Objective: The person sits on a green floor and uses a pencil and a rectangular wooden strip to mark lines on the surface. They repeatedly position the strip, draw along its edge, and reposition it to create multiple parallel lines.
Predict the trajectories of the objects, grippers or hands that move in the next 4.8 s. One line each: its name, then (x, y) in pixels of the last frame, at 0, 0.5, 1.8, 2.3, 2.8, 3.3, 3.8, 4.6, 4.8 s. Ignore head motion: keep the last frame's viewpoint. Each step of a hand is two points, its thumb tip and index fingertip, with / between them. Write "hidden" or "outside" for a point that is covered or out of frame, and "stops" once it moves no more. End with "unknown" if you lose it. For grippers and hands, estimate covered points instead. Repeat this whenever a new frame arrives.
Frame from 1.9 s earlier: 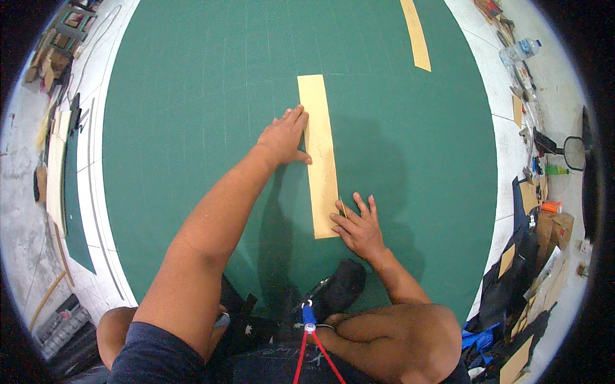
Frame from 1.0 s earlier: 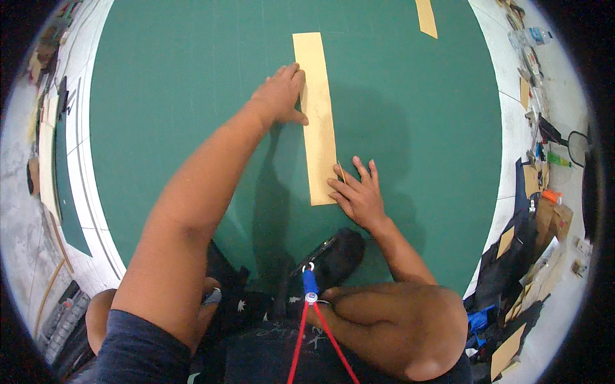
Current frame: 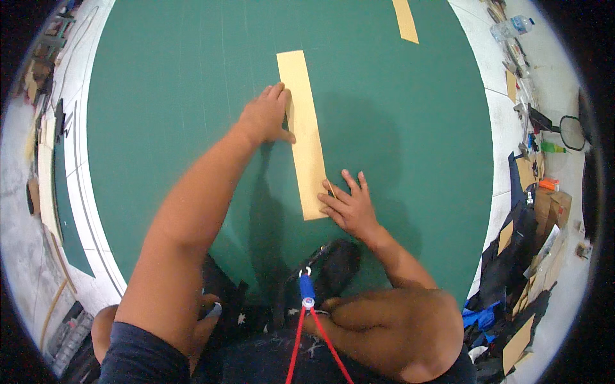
thin pencil: (332, 188) (366, 116) (313, 106) (322, 150) (320, 176) (320, 176) (339, 155) (330, 203) (331, 202)
left hand: (289, 141)/(288, 89) (292, 146)/(294, 89) (303, 148)/(301, 85) (301, 147)/(299, 83) (299, 145)/(299, 82) (311, 213)/(307, 162) (312, 209)/(310, 157) (316, 209)/(314, 152) (316, 208)/(315, 152)
right hand: (324, 210)/(322, 196) (356, 123)/(352, 109) (317, 112)/(311, 103) (326, 160)/(319, 153) (324, 195)/(314, 182) (322, 195)/(314, 180) (335, 158)/(332, 152) (331, 207)/(333, 203) (332, 209)/(333, 203)

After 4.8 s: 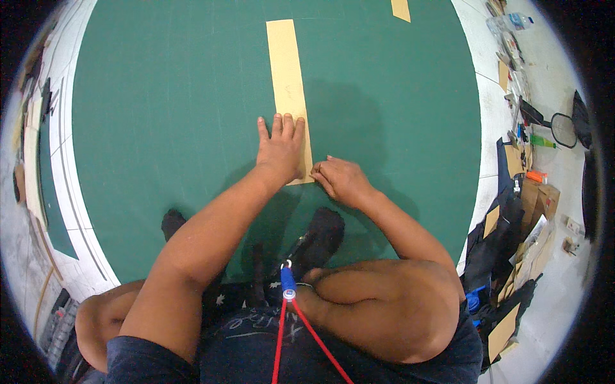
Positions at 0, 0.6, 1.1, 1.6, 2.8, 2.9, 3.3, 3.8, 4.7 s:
tan rectangular template strip: (290, 101) (287, 100) (325, 105) (315, 109) (315, 99) stops
thin pencil: (314, 169) (301, 76) (341, 106) (329, 168) (331, 161) (333, 160) stops
left hand: (298, 176)/(298, 119) (294, 177)/(295, 121) (291, 167)/(292, 148) (303, 113)/(295, 84) (300, 72)/(294, 37) (299, 71)/(294, 36) (299, 70)/(294, 36) (299, 70)/(293, 36) (296, 78)/(293, 32)
right hand: (315, 175)/(316, 171) (298, 83)/(302, 82) (334, 111)/(334, 102) (321, 176)/(327, 168) stops

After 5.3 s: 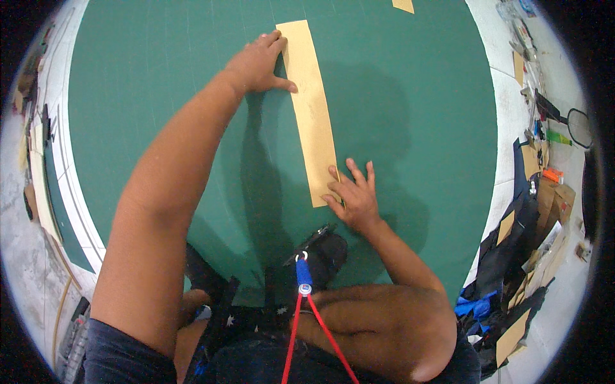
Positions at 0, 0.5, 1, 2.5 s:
thin pencil: (338, 177) (339, 177) (337, 176) (356, 103)
left hand: (291, 90)/(282, 37) (293, 94)/(286, 41) (294, 93)/(287, 41) (305, 130)/(297, 61)
right hand: (326, 197)/(332, 188) (327, 198)/(333, 188) (328, 199)/(333, 189) (354, 109)/(351, 98)

